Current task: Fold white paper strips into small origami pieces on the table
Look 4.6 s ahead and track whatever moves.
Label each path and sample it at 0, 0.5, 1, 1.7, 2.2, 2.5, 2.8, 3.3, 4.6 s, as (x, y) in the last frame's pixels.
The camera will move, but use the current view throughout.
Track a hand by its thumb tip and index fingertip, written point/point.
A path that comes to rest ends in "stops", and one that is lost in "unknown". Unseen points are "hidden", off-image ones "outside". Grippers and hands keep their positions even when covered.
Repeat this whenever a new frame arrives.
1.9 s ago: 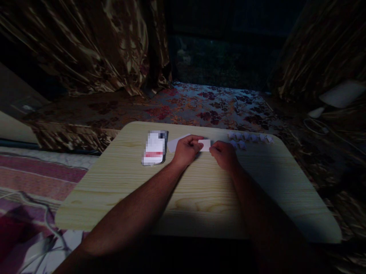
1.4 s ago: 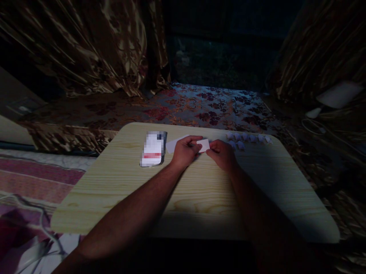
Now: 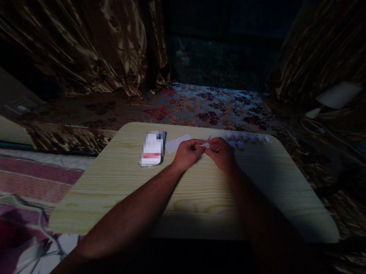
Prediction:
right hand: (205, 149)/(209, 144) (206, 150)/(209, 144) (207, 147)/(209, 143) (210, 146)/(209, 145) (211, 146)/(208, 143) (212, 148)/(209, 146) (213, 149)/(209, 147) (207, 151)/(208, 149) (209, 147)/(209, 150)

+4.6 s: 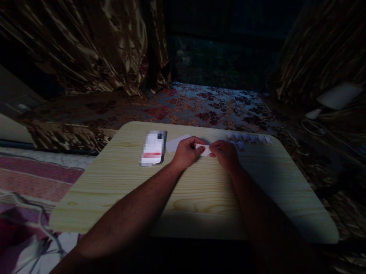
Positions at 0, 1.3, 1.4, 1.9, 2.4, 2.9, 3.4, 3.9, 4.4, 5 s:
white folded paper strip: (205, 150) (205, 147) (205, 147) (206, 150) (205, 152) (205, 153) (204, 153) (207, 151) (207, 150) (203, 139)

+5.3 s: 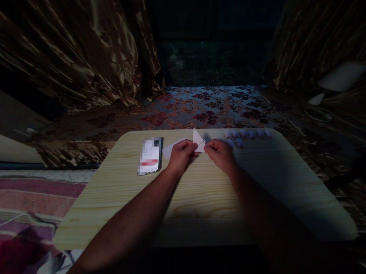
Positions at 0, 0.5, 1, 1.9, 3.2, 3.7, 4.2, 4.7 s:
white folded paper strip: (199, 142) (196, 142) (197, 143) (201, 150) (201, 152) (199, 152) (203, 149) (204, 151)
left hand: (198, 145)/(196, 148) (198, 145)/(193, 145) (201, 147)/(195, 143) (199, 148)/(198, 144) (202, 150)/(199, 147) (202, 151)/(198, 146) (200, 148)/(198, 146) (203, 151)/(201, 148)
right hand: (205, 147)/(206, 151) (201, 152)/(204, 142) (202, 147)/(204, 143) (206, 145)/(207, 147) (203, 148)/(205, 142) (199, 150)/(203, 142) (208, 145)/(206, 140) (209, 150)/(206, 147)

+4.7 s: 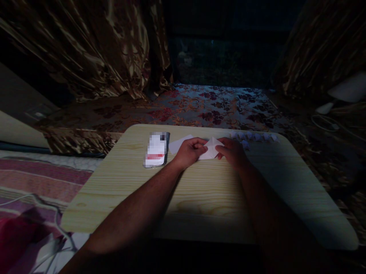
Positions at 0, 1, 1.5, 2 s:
right hand: (216, 148)/(213, 146) (218, 147)/(215, 147) (214, 147)/(217, 152) (212, 149)/(216, 154)

